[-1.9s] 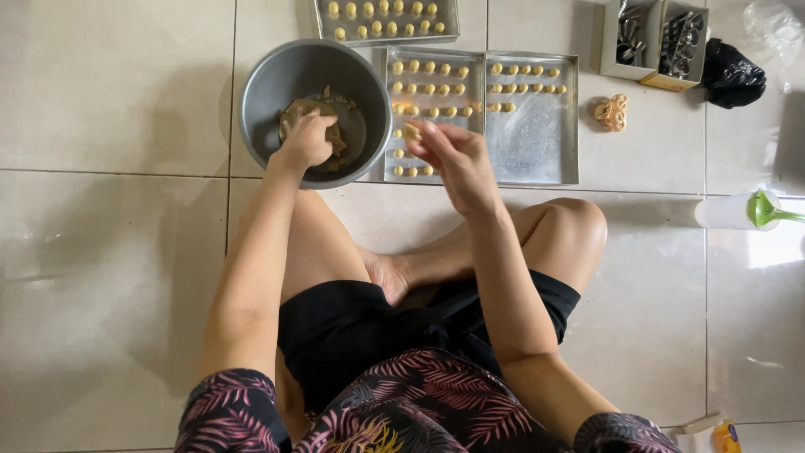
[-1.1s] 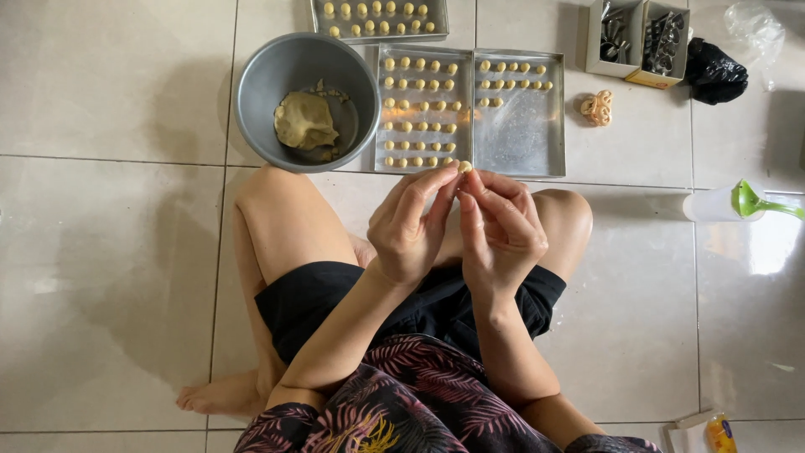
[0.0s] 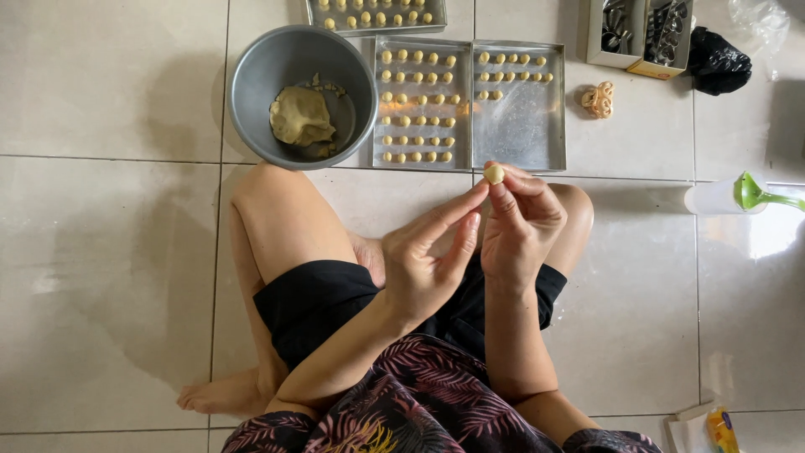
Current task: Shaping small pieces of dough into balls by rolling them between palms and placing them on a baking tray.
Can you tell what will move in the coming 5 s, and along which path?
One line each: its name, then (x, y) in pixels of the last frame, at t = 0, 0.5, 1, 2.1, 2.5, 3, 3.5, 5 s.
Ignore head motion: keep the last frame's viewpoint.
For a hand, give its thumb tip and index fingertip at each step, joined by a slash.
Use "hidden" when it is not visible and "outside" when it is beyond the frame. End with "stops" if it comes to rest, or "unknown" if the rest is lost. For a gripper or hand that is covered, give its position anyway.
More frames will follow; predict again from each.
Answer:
small yellow dough ball: (494, 174) (474, 175) (471, 182) (465, 180) (461, 180) (498, 196) (519, 196) (564, 88)
left hand: (476, 213)/(485, 190) (473, 184)/(465, 169) (470, 183)/(469, 170) (460, 182)/(457, 172) (464, 184)/(464, 176) (493, 191)/(501, 197) (510, 196)/(513, 204) (433, 141)/(444, 133)
right hand: (494, 181)/(501, 178) (466, 186)/(489, 162) (469, 188)/(479, 176) (460, 187)/(476, 172) (459, 186)/(468, 172) (485, 208)/(487, 182) (515, 206)/(520, 177) (554, 95)/(565, 74)

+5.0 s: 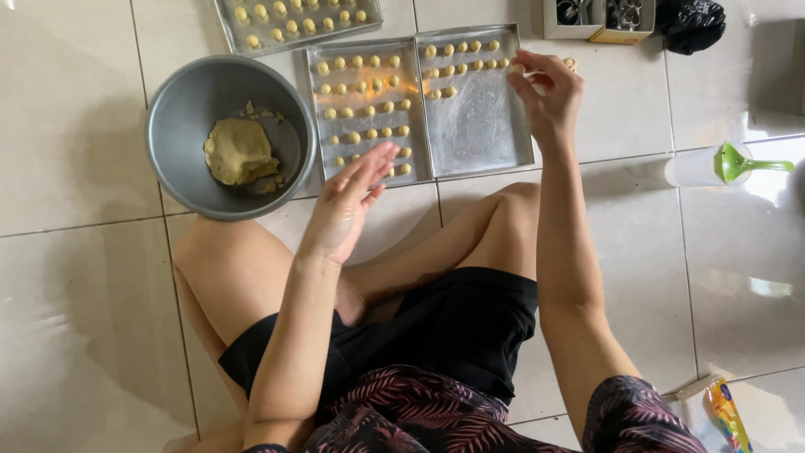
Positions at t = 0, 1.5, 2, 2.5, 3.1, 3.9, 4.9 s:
small yellow dough ball: (517, 69) (465, 85) stops
small yellow dough ball: hidden hidden hidden (266, 158) (387, 205) (420, 261) (422, 278)
left hand: (369, 166)/(386, 147) (280, 180)/(283, 126) (276, 166)/(287, 123) (279, 149)/(271, 111) (380, 206)/(379, 190) (405, 316)/(418, 288) (414, 285)/(411, 268)
right hand: (507, 76)/(517, 53) (283, 161)/(286, 164) (290, 145)/(287, 147) (258, 155)/(263, 150) (392, 205)/(406, 196) (415, 256)/(417, 271) (427, 262)/(432, 253)

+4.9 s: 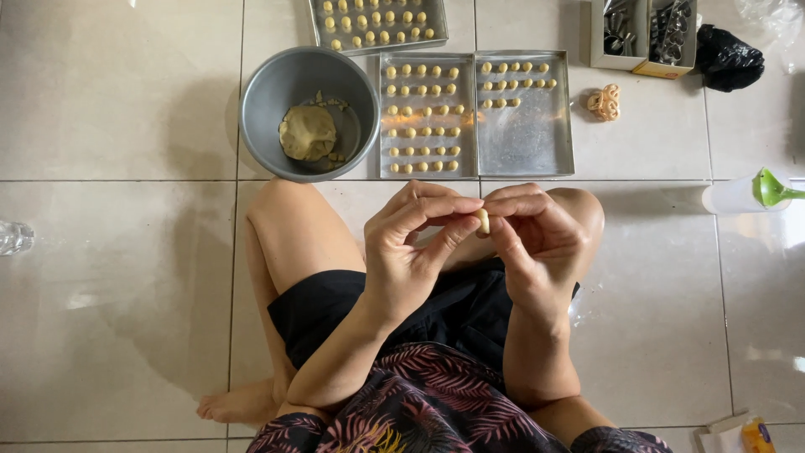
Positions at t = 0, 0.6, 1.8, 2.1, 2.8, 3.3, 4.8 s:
small yellow dough ball: (483, 221) (479, 224) (500, 218) (474, 207) (460, 198) (450, 192) hidden
left hand: (480, 217)/(480, 198) (477, 226)/(476, 207) (491, 256)/(491, 219) (468, 218)/(471, 210) (467, 207)/(472, 202) (430, 135)/(487, 107) (424, 137)/(508, 122)
right hand: (486, 216)/(490, 209) (496, 215)/(485, 218) (486, 218)/(498, 228) (470, 257)/(469, 227) (462, 236)/(474, 224) (453, 227)/(452, 186) (457, 197)/(454, 194)

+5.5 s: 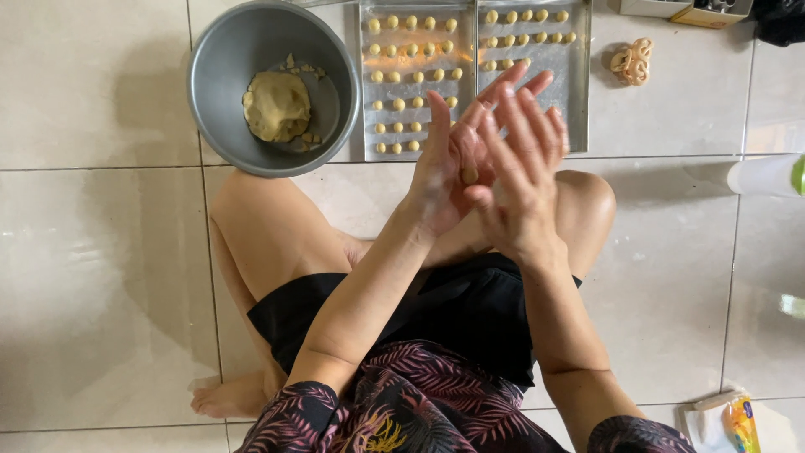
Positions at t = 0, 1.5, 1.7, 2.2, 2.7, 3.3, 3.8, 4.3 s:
small yellow dough ball: (469, 174) (429, 168) (427, 171) (429, 169) (434, 170) (439, 172) (508, 114) (548, 81)
left hand: (422, 99)/(519, 66) (366, 105)/(457, 61) (357, 114)/(440, 64) (371, 122)/(458, 77) (402, 116)/(469, 89) (392, 113)/(485, 89) (375, 115)/(447, 90) (267, 134)/(309, 100)
right hand: (467, 190)/(476, 118) (441, 180)/(432, 159) (434, 186)/(438, 167) (433, 184)/(436, 168) (439, 178)/(431, 166) (439, 191)/(439, 157) (439, 172)/(438, 151) (541, 89)/(543, 75)

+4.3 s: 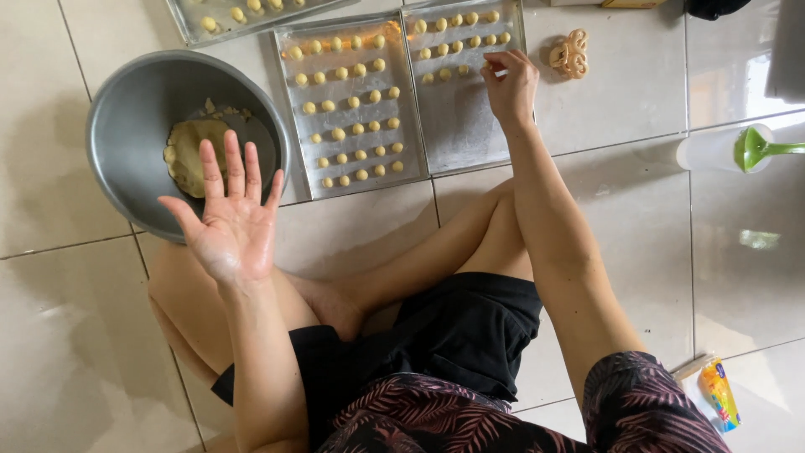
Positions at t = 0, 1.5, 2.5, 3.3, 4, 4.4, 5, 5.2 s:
small yellow dough ball: (489, 65) (442, 77) stops
small yellow dough ball: hidden hidden hidden hidden (374, 253) (357, 292) (324, 366) (381, 312)
left hand: (162, 202)/(208, 146) (228, 139)/(229, 92) (237, 106)/(242, 67) (236, 101)/(230, 55) (219, 173)/(208, 127) (328, 362)/(311, 349) (316, 385)/(292, 404) (331, 408)/(318, 401)
right hand: (484, 72)/(483, 56) (256, 122)/(258, 116) (244, 144)/(248, 142) (261, 115)/(256, 108) (363, 266)/(377, 239) (330, 363)/(328, 338) (328, 352)/(349, 342) (387, 313)/(410, 281)

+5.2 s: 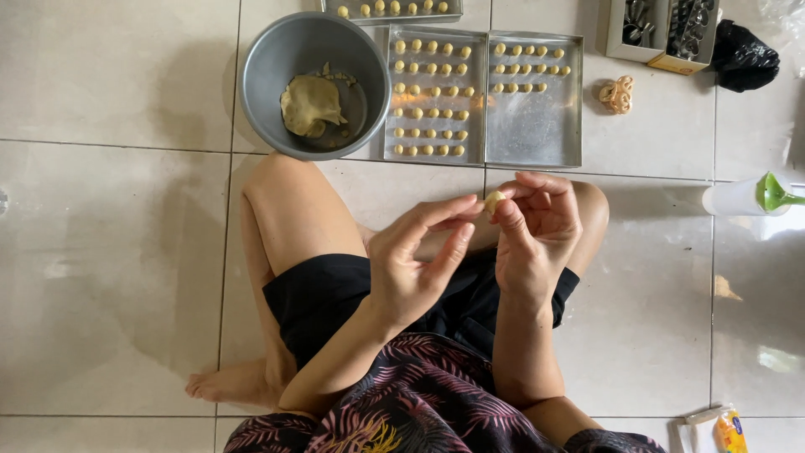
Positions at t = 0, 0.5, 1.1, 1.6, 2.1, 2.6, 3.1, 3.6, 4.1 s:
small yellow dough ball: (494, 201) (471, 203) (476, 203) (469, 217) (458, 201) (417, 198) hidden hidden hidden
left hand: (471, 221)/(473, 198) (474, 207)/(465, 188) (460, 210)/(468, 206) (460, 222)/(460, 210) (454, 203)/(447, 198) (397, 150)/(463, 124) (380, 168)/(458, 131) (359, 170)/(443, 120) (404, 253)/(441, 139)
right hand: (502, 198)/(521, 179) (467, 210)/(479, 195) (472, 207)/(485, 203) (471, 220)/(481, 212) (452, 215)/(463, 206) (418, 220)/(422, 204) (401, 235)/(427, 112) (383, 322)/(356, 200) (389, 295)/(390, 161)

